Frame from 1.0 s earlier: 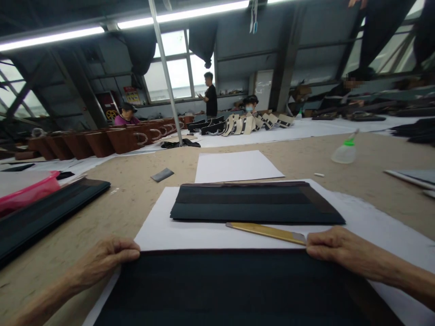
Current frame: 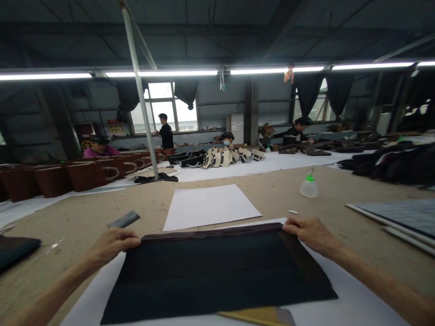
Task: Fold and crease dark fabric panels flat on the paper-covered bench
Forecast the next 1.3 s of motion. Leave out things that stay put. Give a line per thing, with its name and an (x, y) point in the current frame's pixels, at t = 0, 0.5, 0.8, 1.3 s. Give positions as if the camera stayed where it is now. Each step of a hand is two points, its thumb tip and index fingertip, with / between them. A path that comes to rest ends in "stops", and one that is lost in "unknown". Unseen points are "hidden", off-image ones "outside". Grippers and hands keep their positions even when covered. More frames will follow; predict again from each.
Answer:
left hand: (141, 238)/(133, 250) (152, 235)/(150, 240) (151, 236)/(150, 239) (148, 235)/(146, 225)
right hand: (279, 223)/(290, 230) (283, 225)/(287, 228) (284, 224)/(287, 227) (284, 215)/(288, 216)

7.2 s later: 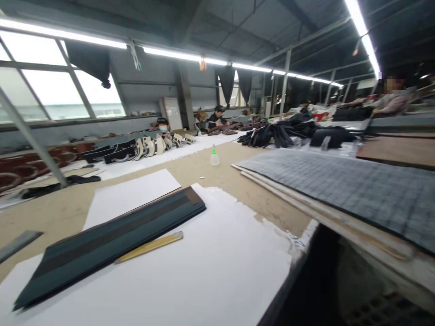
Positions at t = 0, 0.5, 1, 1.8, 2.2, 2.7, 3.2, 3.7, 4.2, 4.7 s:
dark teal fabric panel: hidden (158, 321) (172, 305) (159, 291) (159, 287) (156, 290) (141, 297) (129, 308) (124, 320) outside

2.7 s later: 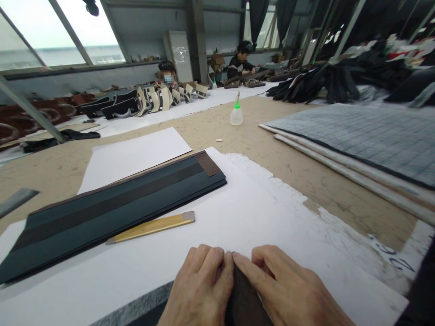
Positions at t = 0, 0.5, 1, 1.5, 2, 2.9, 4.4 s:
dark teal fabric panel: (150, 312) outside outside outside outside outside outside
left hand: (226, 277)/(237, 253) (194, 295)/(213, 268) (199, 297)/(213, 271) (198, 297)/(211, 280) (169, 311)/(191, 279) outside/(162, 296) outside
right hand: (260, 283)/(235, 255) (268, 290)/(234, 263) (252, 290)/(220, 271) (269, 275)/(239, 250) (232, 287)/(204, 268) (186, 308)/(172, 290) outside

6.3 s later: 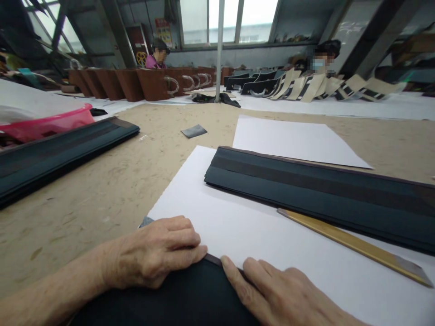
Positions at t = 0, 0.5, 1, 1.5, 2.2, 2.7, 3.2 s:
dark teal fabric panel: (211, 303) (193, 293) (171, 282) (154, 270) (139, 267) (139, 265) (146, 254)
left hand: (188, 258)/(210, 255) (184, 257)/(204, 253) (159, 251)/(182, 244) (140, 233)/(162, 233) (129, 226)/(150, 226) (116, 216)/(139, 217) (115, 276)/(141, 268)
right hand: (250, 288)/(225, 264) (223, 272)/(209, 263) (208, 263)/(190, 248) (199, 250)/(177, 240) (181, 250)/(162, 234) (180, 249)/(147, 229) (176, 246)/(144, 225)

